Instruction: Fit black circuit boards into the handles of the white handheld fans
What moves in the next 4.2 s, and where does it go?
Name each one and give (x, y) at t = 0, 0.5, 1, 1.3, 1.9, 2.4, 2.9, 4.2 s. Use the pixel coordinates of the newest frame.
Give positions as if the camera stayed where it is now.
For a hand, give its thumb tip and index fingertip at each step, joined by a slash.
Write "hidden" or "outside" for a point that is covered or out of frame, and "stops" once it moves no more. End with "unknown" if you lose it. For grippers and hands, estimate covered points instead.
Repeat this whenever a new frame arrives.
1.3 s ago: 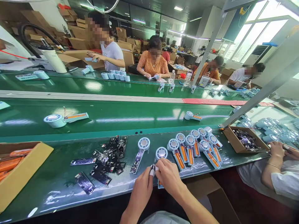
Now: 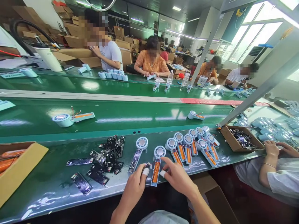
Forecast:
left hand: (145, 170)/(149, 166) (147, 174)/(147, 169) (146, 169)/(149, 167) (150, 166)/(151, 169) (148, 172)/(152, 164) (147, 170)/(152, 165) (145, 170)/(150, 163) (142, 173)/(149, 163)
right hand: (166, 172)/(158, 160) (163, 161)/(154, 161) (154, 167)/(147, 168) (154, 169)/(148, 168) (156, 164)/(153, 167) (154, 165)/(150, 166) (154, 164)/(151, 165) (153, 169)/(151, 171)

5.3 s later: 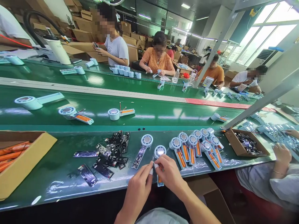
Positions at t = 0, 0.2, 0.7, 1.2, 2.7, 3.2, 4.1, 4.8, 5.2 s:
white handheld fan with orange battery: (160, 160) (160, 160) (160, 160) (160, 160) (155, 164) (158, 163) (155, 162) (156, 161) (155, 159)
black circuit board: (153, 164) (152, 166) (153, 167) (159, 176) (157, 176) (163, 179) (163, 176) (162, 173) (159, 173)
left hand: (149, 171)/(155, 163) (149, 171)/(155, 165) (149, 170)/(157, 165) (149, 168)/(158, 161) (151, 162)/(158, 161) (158, 167)/(159, 159) (155, 165)/(158, 163) (155, 165)/(156, 159) (156, 163)/(156, 155)
right hand: (158, 166)/(154, 167) (159, 166)/(154, 167) (157, 165)/(152, 167) (160, 164)/(158, 162) (154, 173)/(162, 184) (162, 166)/(164, 179) (162, 179)/(161, 163) (166, 176)/(163, 160) (161, 176)/(157, 157)

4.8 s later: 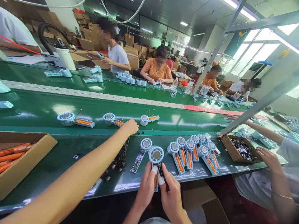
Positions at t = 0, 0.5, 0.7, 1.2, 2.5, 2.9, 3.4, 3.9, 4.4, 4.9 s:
white handheld fan with orange battery: (156, 163) (155, 161) (157, 160) (161, 151) (187, 113) stops
white handheld fan with fitted board: (143, 154) (143, 154) (143, 154) (144, 150) (183, 115) stops
black circuit board: (162, 173) (160, 173) (161, 172) (162, 157) (189, 116) stops
white handheld fan with orange battery: (149, 119) (149, 119) (149, 119) (149, 119) (162, 118) (140, 114) (151, 130) (164, 154) (161, 151) (162, 155)
white handheld fan with orange battery: (114, 120) (114, 120) (114, 120) (114, 120) (114, 120) (126, 111) (130, 126) (160, 154) (153, 154) (149, 162)
black circuit board: hidden hidden hidden hidden hidden hidden hidden hidden (128, 166) (136, 176)
left hand: (153, 168)/(155, 163) (155, 167)/(154, 158) (155, 166)/(156, 159) (141, 157)/(144, 155) (142, 166)/(146, 164) (144, 166)/(149, 166) (112, 147)/(119, 141) unknown
right hand: (164, 179)/(162, 163) (159, 179)/(156, 160) (162, 182)/(157, 160) (159, 165)/(160, 152) (168, 123)/(167, 120) (139, 125)/(141, 123) (146, 139)/(149, 139) (164, 171)/(159, 163) (154, 161)/(149, 162) (151, 173)/(145, 172)

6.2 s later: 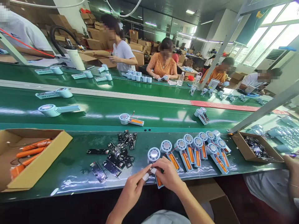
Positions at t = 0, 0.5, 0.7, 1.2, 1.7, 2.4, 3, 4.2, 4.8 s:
black circuit board: (149, 171) (144, 175) (142, 174) (143, 170) (145, 169) (146, 171) (142, 174) (145, 171) (145, 169)
left hand: (146, 176)/(153, 167) (145, 181)/(148, 167) (142, 182)/(145, 168) (141, 175)/(144, 174) (145, 172)/(146, 170) (142, 176)/(148, 171) (139, 179)/(146, 168) (141, 181)/(145, 171) (142, 175)/(148, 169)
right hand: (152, 168)/(150, 168) (165, 166)/(160, 161) (166, 162)/(160, 155) (150, 170)/(145, 171) (151, 169)/(145, 170) (150, 168)/(145, 169) (161, 168)/(155, 167) (151, 170)/(145, 174) (150, 167)/(144, 168)

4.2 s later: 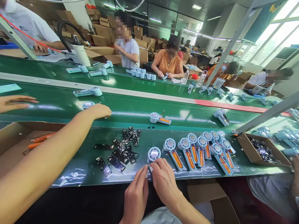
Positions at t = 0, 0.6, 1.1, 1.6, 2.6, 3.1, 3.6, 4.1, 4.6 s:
white handheld fan with orange battery: (155, 160) (155, 160) (155, 160) (155, 160) (155, 160) (157, 159) (150, 162) (153, 159) (154, 154)
black circuit board: (149, 167) (149, 166) (149, 167) (150, 166) hidden hidden (166, 171) (169, 168) (170, 157)
left hand: (145, 177)/(149, 167) (147, 171)/(152, 166) (148, 169)/(152, 164) (147, 169)/(151, 163) (154, 167)/(157, 160) (161, 170)/(157, 164) (155, 162)/(154, 155) (152, 158)/(151, 154) (158, 162)/(151, 153)
right hand: (154, 168)/(149, 171) (154, 165)/(149, 164) (154, 164)/(150, 164) (157, 163)/(151, 165) unknown

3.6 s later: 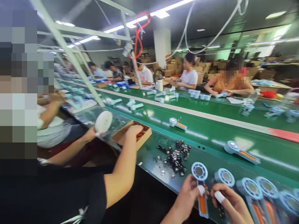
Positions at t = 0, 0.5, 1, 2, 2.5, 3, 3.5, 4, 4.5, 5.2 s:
white handheld fan with orange battery: (227, 184) (227, 184) (227, 184) (227, 184) (227, 184) (227, 184) (227, 184) (227, 184) (234, 192) (227, 196)
white handheld fan with orange battery: (201, 185) (203, 183) (204, 179) (208, 185) (211, 190) (207, 186) (203, 178) (209, 177) (209, 175) (209, 175)
black circuit board: (221, 208) (243, 203) (241, 193) (236, 210) (240, 202) (239, 213) (216, 197) (219, 186) (228, 185) (228, 185)
black circuit board: hidden hidden hidden hidden hidden hidden hidden hidden (181, 150) (213, 191)
left hand: (206, 188)/(203, 180) (202, 182)/(200, 177) (208, 192)/(199, 176) (207, 186)/(203, 179) (211, 194)/(202, 182) (207, 188)/(201, 180) (206, 186)/(199, 176) (192, 162)/(191, 166) (183, 151)/(181, 152) (211, 199)/(209, 188)
right hand: (216, 190)/(211, 190) (218, 191)/(214, 185) (223, 196)/(217, 186) (207, 208)/(216, 222) (218, 196)/(216, 211) (213, 207)/(210, 193) (206, 209)/(203, 184) (209, 195)/(210, 177) (236, 208)/(225, 193) (226, 196)/(222, 194)

